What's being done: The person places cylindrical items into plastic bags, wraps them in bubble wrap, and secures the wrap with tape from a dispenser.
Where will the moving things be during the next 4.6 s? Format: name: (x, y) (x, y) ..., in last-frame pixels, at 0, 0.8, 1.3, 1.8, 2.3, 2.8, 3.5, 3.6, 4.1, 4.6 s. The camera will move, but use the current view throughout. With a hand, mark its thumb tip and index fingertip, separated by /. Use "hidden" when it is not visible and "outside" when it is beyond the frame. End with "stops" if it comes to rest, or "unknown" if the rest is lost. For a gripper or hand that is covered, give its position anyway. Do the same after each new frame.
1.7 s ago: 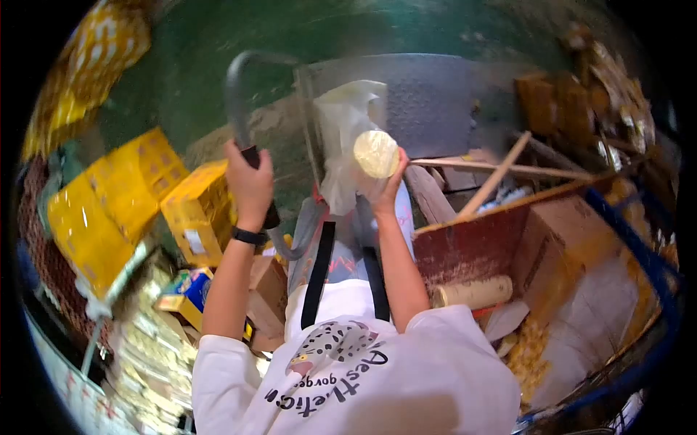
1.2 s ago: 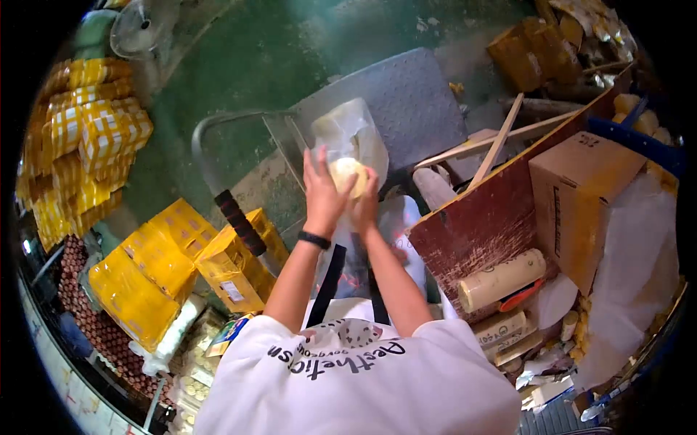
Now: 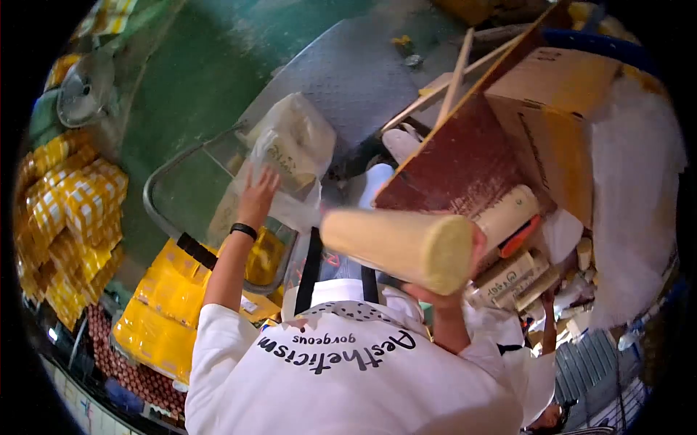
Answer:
translucent plastic bag of rolls: (285, 152) (286, 155) (285, 157) (279, 156) (273, 153) (280, 162) (276, 165) (274, 167) (270, 159) (285, 167)
gray platform hand cart: (332, 92) (332, 92) (332, 92) (332, 92) (332, 92) (332, 92) (332, 92) (332, 92) (332, 92) (318, 111)
cream wrapped roll with green writing: (394, 247) (516, 269) (532, 268) (539, 268) stops
cream wrapped roll with green writing: hidden hidden hidden (284, 152) (279, 164) (401, 234) (527, 267) stops
left hand: (269, 189)/(274, 179) (265, 217)/(271, 208) (260, 221)/(262, 217) (265, 223)/(266, 218) (266, 228)/(265, 225) (259, 224)/(259, 220) (253, 228)/(248, 223) (254, 228)/(250, 223) (262, 235)/(249, 224) (213, 270)/(192, 269)
right hand: (406, 291)/(467, 222) (488, 274)/(518, 266) (534, 265)/(547, 258) (277, 181)/(282, 164) (260, 170)/(269, 163) (395, 285)/(409, 241) (467, 225)/(475, 214) (345, 206)/(342, 196) (272, 189)/(270, 183) (401, 259)/(398, 253)

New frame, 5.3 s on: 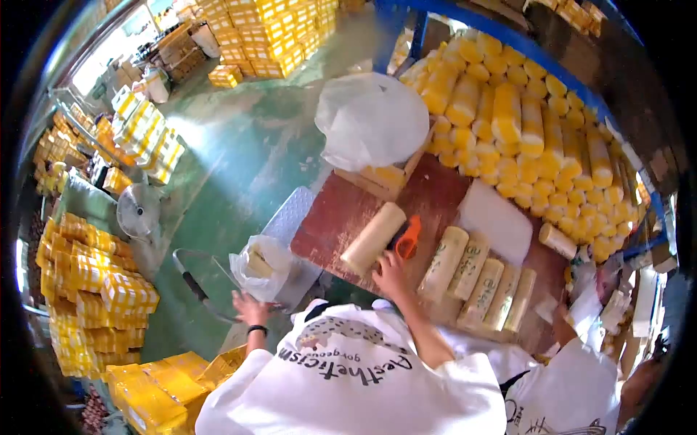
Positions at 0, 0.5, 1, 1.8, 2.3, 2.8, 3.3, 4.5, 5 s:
cream wrapped roll with green writing: (374, 238) (376, 233) (374, 237) (411, 250) (437, 275) stops
orange and blue tape dispenser: (407, 240) (407, 240) (406, 236) (466, 242) (443, 221) (414, 210) (409, 216) stops
left hand: (260, 305)/(245, 291) (293, 307)/(286, 299) (350, 245)/(351, 234) (416, 254)/(409, 231) (444, 280)/(437, 256) (345, 287)/(346, 286) (237, 274)/(235, 272) (250, 274)/(250, 275) (242, 265)/(243, 262)
right hand: (374, 271)/(379, 259) (355, 251)/(360, 242) (395, 258)/(404, 248) (462, 262)/(466, 256) (446, 241)/(450, 233) (398, 236)/(400, 225) (319, 286)/(320, 279) (302, 269)/(307, 267) (244, 279)/(243, 253)

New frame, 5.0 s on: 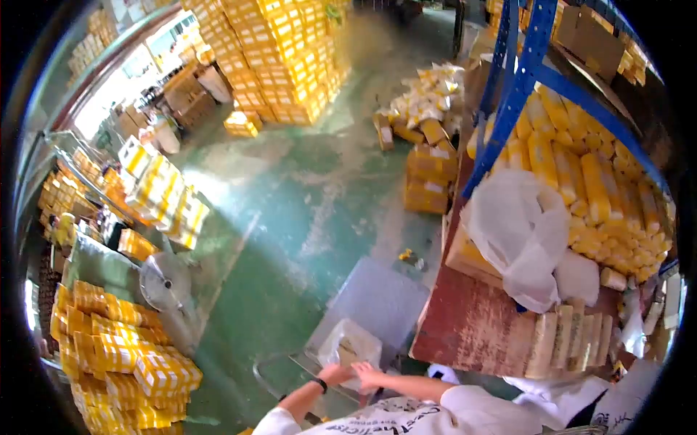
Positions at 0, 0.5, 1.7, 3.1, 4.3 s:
translucent plastic bag of rolls: (351, 348) (355, 351) (367, 358) (380, 365) (380, 365)
left hand: (355, 378)/(350, 372) (345, 373)/(341, 369) (357, 380)/(354, 380) (374, 403)/(373, 401) (370, 398)/(365, 395)
right hand: (359, 391)/(350, 363) (367, 375)/(374, 369) (380, 368)/(380, 365) (401, 383)/(395, 378) (400, 375)/(399, 373)

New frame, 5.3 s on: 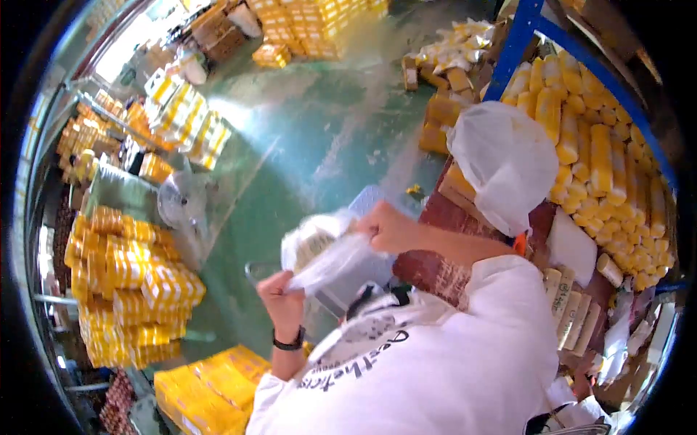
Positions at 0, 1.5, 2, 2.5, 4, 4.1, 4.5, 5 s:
translucent plastic bag of rolls: (325, 250) (438, 274) (453, 261) (444, 248) (445, 244) (445, 244) (445, 244) (455, 249)
gray platform hand cart: (370, 223) (370, 223) (370, 223) (370, 223) (382, 202) (388, 197) (396, 195) (423, 195)
left hand: (295, 288)/(291, 281) (462, 348)/(468, 331) (476, 329)/(485, 313) (421, 283)/(389, 262) (345, 249)/(338, 250) (345, 244)/(339, 246) (345, 233)/(331, 235) (427, 232)/(424, 215)
right hand: (373, 236)/(373, 233) (479, 296)/(482, 287) (497, 298)/(509, 275) (467, 292)/(488, 270) (484, 314)/(486, 311) (484, 317)/(483, 314) (485, 310)/(484, 312) (501, 290)/(505, 288)

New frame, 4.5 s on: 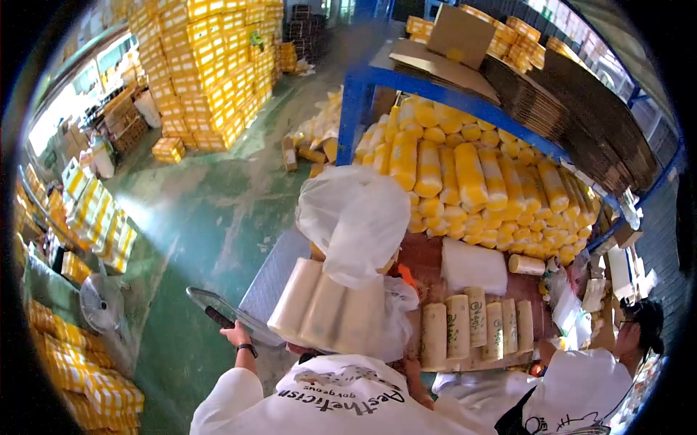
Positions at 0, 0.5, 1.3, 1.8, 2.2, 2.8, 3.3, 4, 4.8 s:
translucent plastic bag of rolls: (335, 310) (341, 313) (349, 312) (355, 314) stops
cream wrapped roll with green writing: (477, 316) (477, 316) (477, 316) (477, 316) (475, 320) (488, 323) (501, 312) stops
cream wrapped roll with green writing: (457, 326) (457, 326) (457, 326) (457, 326) (458, 326) (472, 321) (486, 309) (481, 316) (483, 315)
cream wrapped roll with green writing: (433, 336) (433, 336) (433, 336) (433, 336) (433, 335) (453, 324) (472, 309) (462, 316) (462, 316)
left hand: (237, 321)/(226, 325) (298, 305)/(291, 291) (337, 311)/(341, 300) (421, 347)/(424, 337) (437, 355)/(420, 340) (463, 334)/(442, 323) (484, 319)/(468, 304) (426, 346)/(426, 341) (405, 346)/(395, 336)
right hand: (402, 357)/(402, 358) (401, 335)/(405, 331) (417, 355)/(422, 348) (460, 325)/(470, 315) (473, 298)/(477, 286) (485, 301)/(492, 290) (484, 312)/(498, 298) (483, 313)/(496, 301) (480, 314)/(483, 306)

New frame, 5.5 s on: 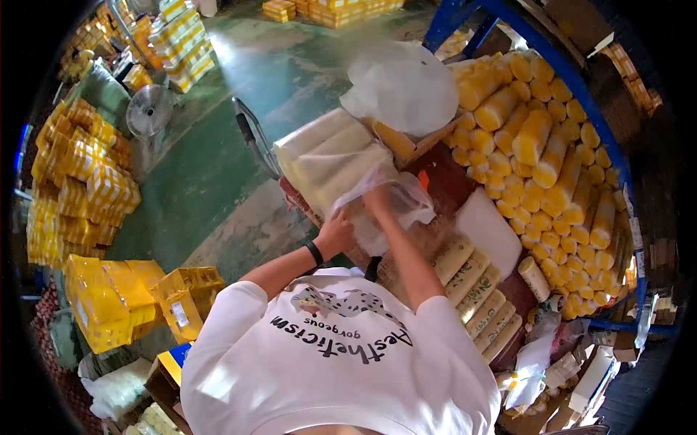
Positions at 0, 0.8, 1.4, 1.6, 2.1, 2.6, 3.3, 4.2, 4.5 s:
translucent plastic bag of rolls: (343, 174) (344, 178) (344, 173) (346, 171) (373, 186) (356, 181) stops
cream wrapped roll with green writing: (477, 294) (477, 294) (477, 294) (477, 294) (477, 294) (477, 294) (477, 294) (492, 303) (503, 309)
cream wrapped roll with green writing: (464, 278) (464, 278) (464, 278) (464, 278) (464, 278) (464, 278) (464, 278) (479, 293) (492, 302)
cream wrapped roll with green writing: (452, 261) (452, 261) (452, 261) (452, 261) (452, 261) (452, 261) (452, 261) (464, 282) (477, 293)
cream wrapped roll with green writing: (485, 314) (485, 314) (485, 314) (485, 314) (485, 314) (485, 314) (485, 314) (499, 322) (508, 329)
cream wrapped roll with green writing: (494, 326) (494, 326) (494, 326) (494, 326) (494, 326) (494, 326) (494, 326) (510, 329) (518, 335)
cream wrapped roll with green writing: (503, 337) (503, 337) (503, 337) (503, 337) (503, 337) (503, 337) (503, 337) (516, 339) (521, 347)
cream wrapped roll with green writing: (365, 194) (372, 213) (373, 204) (378, 207) (473, 271) (464, 273) (432, 239) (429, 237) (425, 236)
left hand: (351, 238)/(346, 229) (314, 201)/(326, 185) (315, 200)/(324, 187) (318, 200)/(325, 189) (386, 233)/(400, 223) (374, 222)/(380, 211) (415, 259)/(426, 237) (418, 258)/(430, 230) (408, 259)/(424, 233)
right hand: (368, 182)/(371, 171) (399, 222)/(410, 222) (394, 207)/(397, 206) (396, 215)/(415, 216) (471, 277)/(501, 278) (464, 268)/(487, 267) (437, 255)/(446, 250) (450, 289)/(463, 278) (465, 302)/(477, 291)

